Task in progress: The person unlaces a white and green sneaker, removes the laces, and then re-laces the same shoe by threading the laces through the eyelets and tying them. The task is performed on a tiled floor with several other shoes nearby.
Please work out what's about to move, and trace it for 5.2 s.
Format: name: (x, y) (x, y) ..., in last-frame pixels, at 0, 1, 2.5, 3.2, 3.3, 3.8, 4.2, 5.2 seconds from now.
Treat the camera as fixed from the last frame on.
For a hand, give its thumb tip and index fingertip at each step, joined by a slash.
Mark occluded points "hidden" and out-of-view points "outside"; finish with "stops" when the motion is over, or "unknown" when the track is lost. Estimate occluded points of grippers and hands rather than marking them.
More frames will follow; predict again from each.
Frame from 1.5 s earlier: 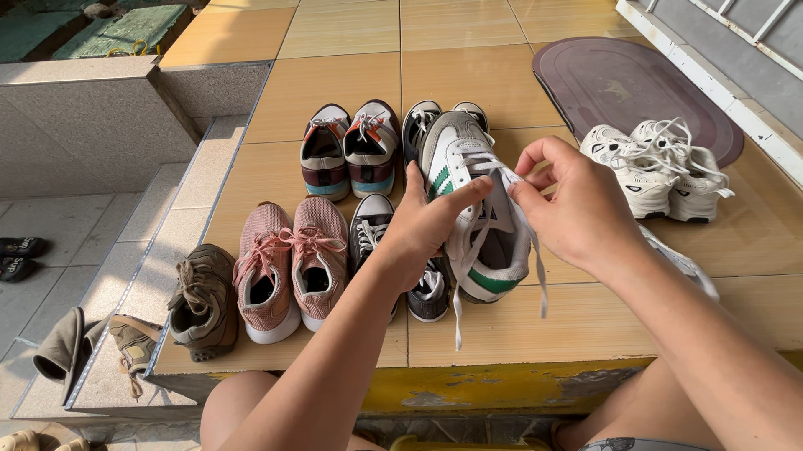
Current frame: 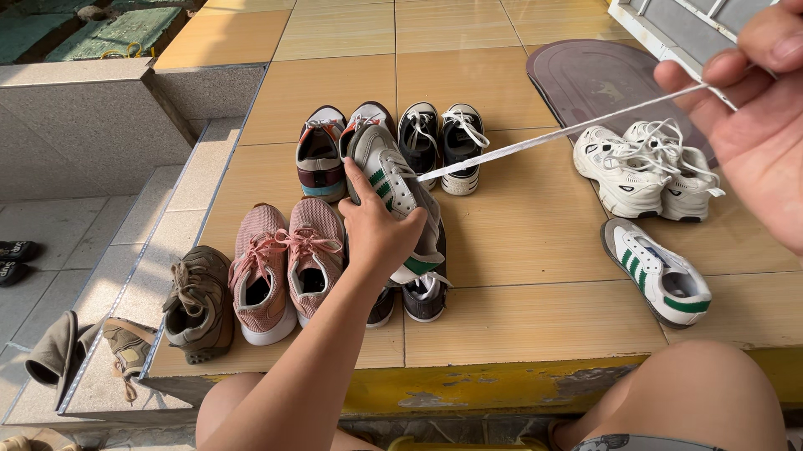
white sneaker with green stripes: (395, 198) (450, 224) (473, 228) (375, 171) (353, 158) (410, 169) (468, 188) (498, 227)
white shoelace: (527, 144) (499, 223) (482, 190) (425, 225) (421, 234) (431, 169) (490, 175) (527, 173)
left hand: (420, 213)/(340, 158) (459, 256)/(430, 160) (482, 215)/(421, 174) (383, 174)/(324, 131) (361, 160)/(298, 121) (414, 182)/(359, 119) (473, 209)/(428, 127) (504, 245)/(467, 160)
right hand: (802, 42)/(793, 75) (475, 200)/(469, 178) (486, 210)/(483, 195) (494, 327)/(501, 314) (517, 353)/(521, 342) (494, 221)/(492, 207) (491, 194)/(490, 181) (536, 153)/(551, 147)

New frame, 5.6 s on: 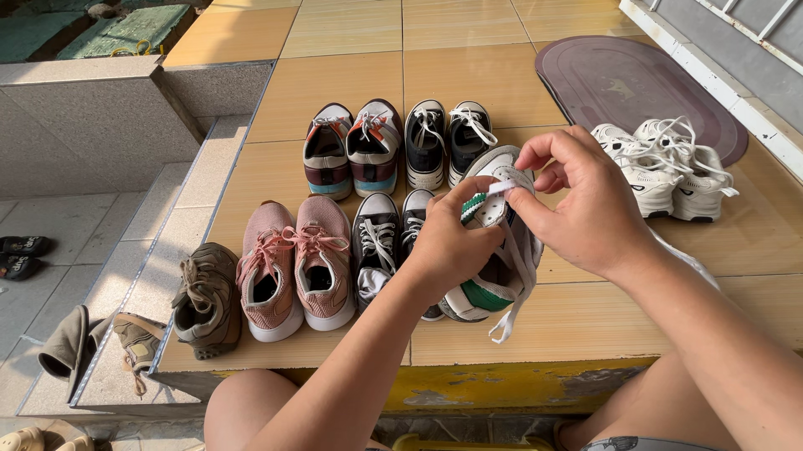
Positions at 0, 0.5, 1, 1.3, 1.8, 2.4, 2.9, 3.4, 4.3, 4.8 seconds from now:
white sneaker with green stripes: (494, 231) (493, 237) (486, 228) (485, 226) (487, 241) (494, 248) (492, 244) (496, 238) (494, 234) (489, 220)
white shoelace: (509, 185) (503, 206) (499, 203) (493, 193) (500, 207) (510, 232) (507, 201) (489, 191) (480, 184) (475, 188)
left hand: (500, 232)/(491, 180) (498, 237)/(486, 214) (477, 195)/(475, 220) (455, 190)/(469, 209) (508, 209)/(480, 196) (481, 215)/(478, 202) (470, 192)/(480, 187) (485, 210)/(475, 193) (456, 188)/(451, 174) (513, 218)/(423, 166)
right hand: (511, 191)/(525, 169) (510, 242)/(521, 225) (517, 225)/(517, 228) (502, 217)/(515, 212) (517, 217)/(528, 206) (501, 216)/(516, 205) (517, 215)/(524, 204) (526, 203)/(510, 200) (529, 201)/(511, 199) (514, 208)/(507, 191)

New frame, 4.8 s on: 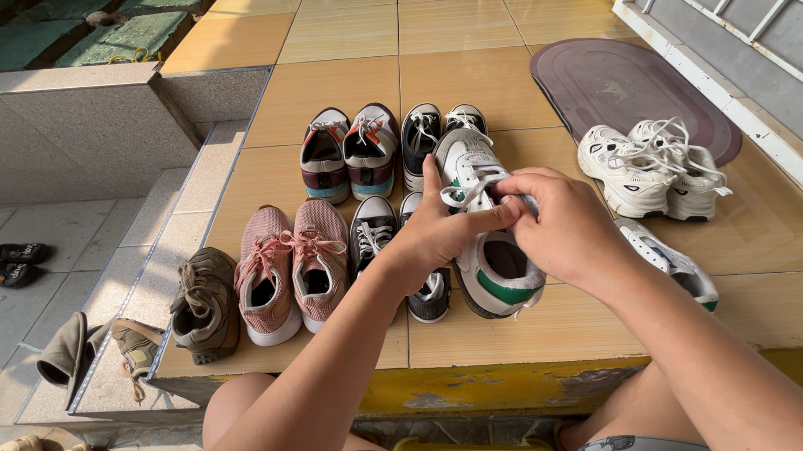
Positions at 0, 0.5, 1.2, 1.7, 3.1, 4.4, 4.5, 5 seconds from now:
white sneaker with green stripes: (486, 219) (466, 213) (438, 207) (409, 170) (452, 200) (460, 213) stops
white shoelace: (472, 188) (478, 200) (513, 208) (540, 156) (503, 190) (487, 185) stops
left hand: (509, 217)/(420, 167) (471, 215)/(420, 158) (445, 224)/(405, 142) (410, 191)/(366, 118) (457, 221)/(409, 150) (450, 214)/(414, 167) (451, 214)/(413, 166) (457, 218)/(410, 170)
right hand: (510, 208)/(503, 190) (491, 238)/(507, 241) (575, 212)/(571, 232) (735, 154)/(755, 170) (533, 176)/(538, 210) (502, 176)/(503, 176) (498, 178)/(501, 177) (496, 199)/(493, 198)

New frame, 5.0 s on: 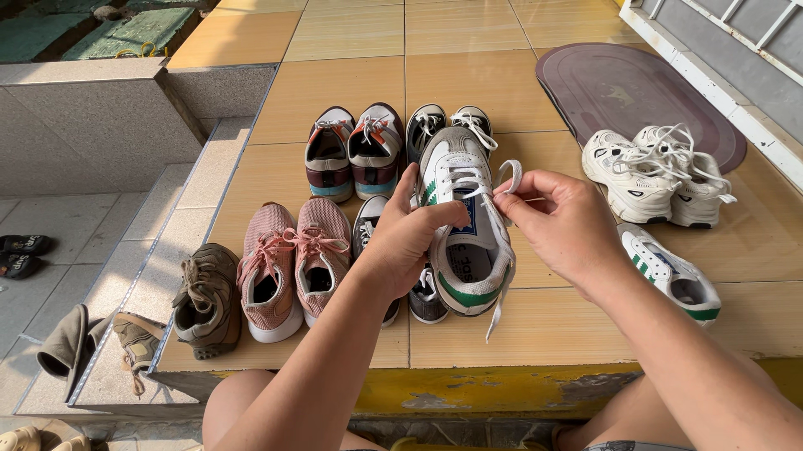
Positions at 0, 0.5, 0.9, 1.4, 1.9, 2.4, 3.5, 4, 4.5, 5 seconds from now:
white sneaker with green stripes: (464, 217) (463, 210) (470, 218) (462, 203) (380, 175) (379, 175) (448, 194) (455, 190) (460, 193) (460, 203)
white shoelace: (492, 190) (485, 184) (489, 190) (483, 185) (422, 206) (418, 226) (475, 200) (499, 193) (494, 191) (482, 191)
left hand: (461, 219)/(415, 170) (475, 210)/(409, 166) (486, 213)/(413, 170) (485, 218)/(401, 153) (406, 187)/(323, 140) (395, 187)/(325, 144) (466, 201)/(397, 148) (476, 199)/(395, 144) (489, 205)/(395, 151) (482, 212)/(395, 156)
right hand: (500, 200)/(497, 199) (496, 212)/(526, 179) (507, 208)/(503, 188) (500, 208)/(503, 204) (441, 321)/(442, 322) (461, 408)/(453, 404) (485, 216)/(496, 213) (523, 214)/(521, 210) (507, 237)/(518, 232) (502, 242)/(516, 243)

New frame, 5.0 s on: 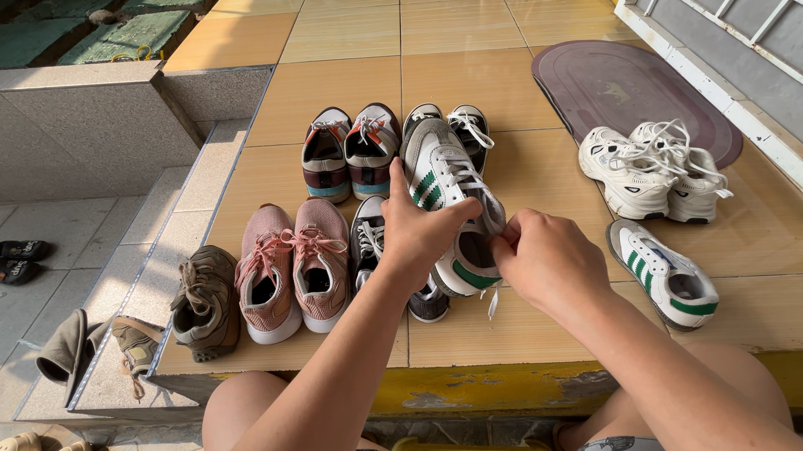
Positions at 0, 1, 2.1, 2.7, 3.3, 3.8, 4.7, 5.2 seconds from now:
white sneaker with green stripes: (454, 203) (458, 197) (441, 228) (457, 213) (464, 195) (468, 183) (471, 199) (469, 201)
white shoelace: (477, 190) (376, 254) (486, 221) (489, 222) (517, 223) (512, 218) (478, 161) (475, 161)
left hand: (476, 212)/(389, 157) (452, 208)/(401, 180) (463, 242)/(398, 176) (476, 242)/(429, 149) (488, 225)/(430, 127) (484, 213)/(440, 105) (463, 169)/(416, 161) (482, 184)/(421, 154)
right hand: (497, 242)/(511, 242) (374, 286)/(380, 255) (476, 152)/(463, 145) (482, 205)/(465, 192) (483, 180)/(479, 178) (485, 188)/(480, 177) (492, 178)/(495, 165) (480, 206)/(480, 179)

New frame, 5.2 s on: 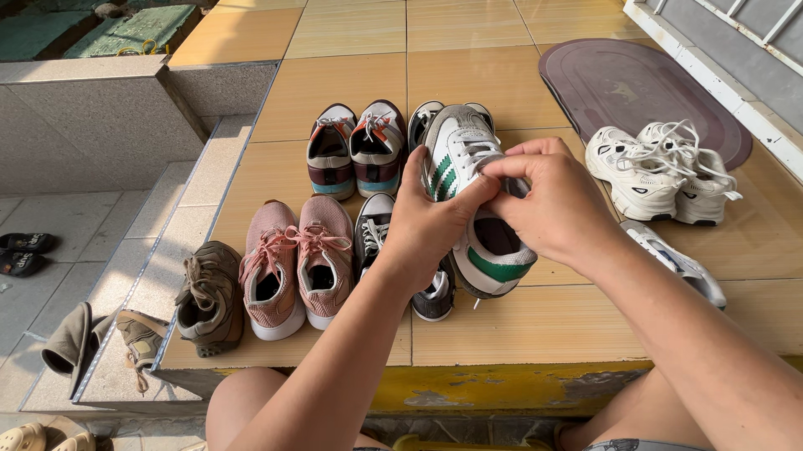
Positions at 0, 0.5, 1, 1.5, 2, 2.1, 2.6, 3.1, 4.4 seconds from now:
white sneaker with green stripes: (477, 198) (473, 198) (395, 158) (420, 152) (462, 193) (465, 214) (462, 248) (464, 225) (452, 159)
white shoelace: (483, 158) (489, 170) (441, 198) (440, 150) (492, 187) (489, 188) (472, 198) (476, 200) (474, 157)
left hand: (491, 181)/(428, 150) (492, 208)/(429, 150) (403, 159)/(347, 122) (420, 161)/(372, 104) (478, 199)/(473, 161) (476, 205)/(471, 183) (470, 207)/(472, 206) (441, 194)/(443, 184) (464, 199)/(405, 147)
right hand: (487, 203)/(488, 176) (494, 213)/(497, 197) (522, 284)/(525, 274) (531, 210)/(521, 204) (505, 190)/(513, 198) (506, 198)/(513, 206) (496, 217)/(504, 223) (504, 206)/(512, 212) (475, 195)/(491, 196)

